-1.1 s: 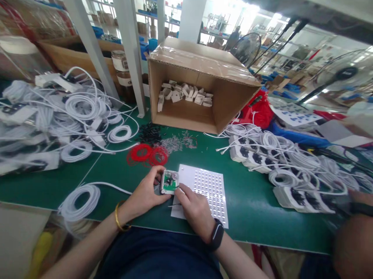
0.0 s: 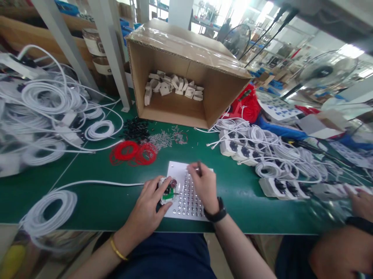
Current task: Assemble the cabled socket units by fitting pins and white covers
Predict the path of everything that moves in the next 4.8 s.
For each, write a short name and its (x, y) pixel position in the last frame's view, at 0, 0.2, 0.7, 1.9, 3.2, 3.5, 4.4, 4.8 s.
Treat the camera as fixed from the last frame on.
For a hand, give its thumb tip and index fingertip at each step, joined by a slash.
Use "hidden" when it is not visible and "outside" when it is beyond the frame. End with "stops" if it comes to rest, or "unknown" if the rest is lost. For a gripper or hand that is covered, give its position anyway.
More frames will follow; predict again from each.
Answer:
white socket unit with green circuit board and cable: (168, 191) (167, 191) (168, 190) (163, 187) (159, 189) (161, 189) stops
dark metal tweezers: (199, 168) (200, 133) hidden (202, 145) (165, 173) (166, 167) (155, 167) (162, 164)
left hand: (167, 200)/(171, 178) (167, 199)/(171, 179) (166, 199)/(170, 180) (164, 195)/(159, 174) (163, 202)/(160, 177) (164, 202)/(162, 179) (164, 201)/(155, 185) (163, 199)/(161, 179)
right hand: (189, 165)/(186, 167) (194, 139)/(193, 141) (185, 132)/(187, 133) (202, 156)/(201, 157) (165, 178)/(168, 180) (165, 172)/(166, 173) (157, 175)/(162, 174) (164, 171)/(165, 175)

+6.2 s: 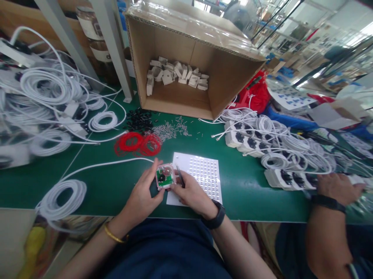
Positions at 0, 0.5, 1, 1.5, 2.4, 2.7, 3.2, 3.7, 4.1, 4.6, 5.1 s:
dark metal tweezers: (181, 177) (159, 123) (178, 128) (173, 182) (171, 173) (223, 172) (213, 188) (213, 189) (213, 189) (205, 177) (198, 174)
left hand: (162, 186)/(158, 158) (163, 187)/(158, 158) (163, 185)/(159, 158) (167, 183)/(165, 157) (166, 183)/(167, 158) (172, 184)/(169, 162) (174, 185)/(169, 163) (175, 185)/(170, 163) (173, 186)/(168, 164) (170, 187)/(165, 164) (170, 188)/(164, 164)
right hand: (169, 185)/(167, 174) (157, 131)/(156, 132) (168, 136)/(166, 137) (172, 175)/(165, 176) (169, 170)/(173, 174) (232, 165)/(216, 172) (200, 182)/(204, 185) (201, 182)/(200, 186) (200, 182)/(202, 185) (202, 176)/(201, 179) (188, 172)/(189, 174)

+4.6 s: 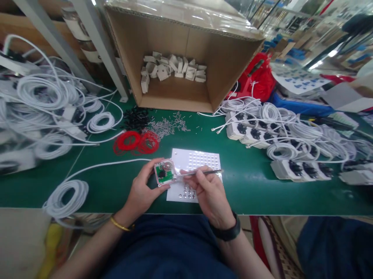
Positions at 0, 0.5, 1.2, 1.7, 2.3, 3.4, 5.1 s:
dark metal tweezers: (202, 173) (193, 169) (191, 169) (190, 166) (190, 166) (190, 164) hidden
right hand: (197, 171)/(198, 174) (183, 168)/(185, 170) (180, 167)/(182, 169) (179, 166)/(181, 168) (179, 165)/(181, 167) (178, 163)/(181, 166) (185, 85)/(185, 92)

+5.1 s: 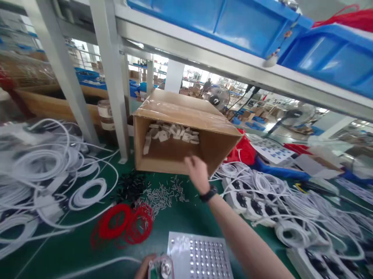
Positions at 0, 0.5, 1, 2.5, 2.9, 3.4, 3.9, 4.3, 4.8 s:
white socket unit with green circuit board and cable: hidden hidden outside outside (163, 271) outside (157, 262) (156, 274) (156, 274)
dark metal tweezers: hidden hidden (247, 225) hidden outside outside (199, 240) (205, 217) (197, 231)
white plastic socket cover: (147, 146) (150, 144) (223, 217) outside (173, 270) (163, 276) outside outside outside
right hand: (187, 159)/(185, 163) (152, 147)/(152, 150) (233, 224)/(234, 230) outside/(178, 257) outside/(172, 254) outside/(168, 272) outside/(158, 275) (197, 225)/(192, 224) (194, 205)/(192, 205)

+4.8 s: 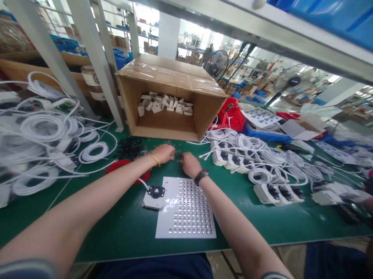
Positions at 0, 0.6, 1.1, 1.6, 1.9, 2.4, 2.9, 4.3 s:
dark metal tweezers: (183, 173) (174, 184) (171, 193) (175, 194) (178, 194) (171, 212) (169, 225) (159, 207)
left hand: (177, 155)/(176, 153) (135, 183)/(132, 184) (141, 185)/(140, 185) (147, 183)/(147, 184) (146, 186)/(150, 187) (138, 196)/(143, 193) (149, 151)/(147, 150) (138, 213)/(142, 212)
right hand: (184, 160)/(181, 160) (169, 189)/(167, 188) (168, 192)/(161, 194) (178, 164)/(175, 165) (170, 194)/(167, 195) (169, 209)/(164, 212) (169, 221)/(163, 201) (159, 211)/(156, 189)

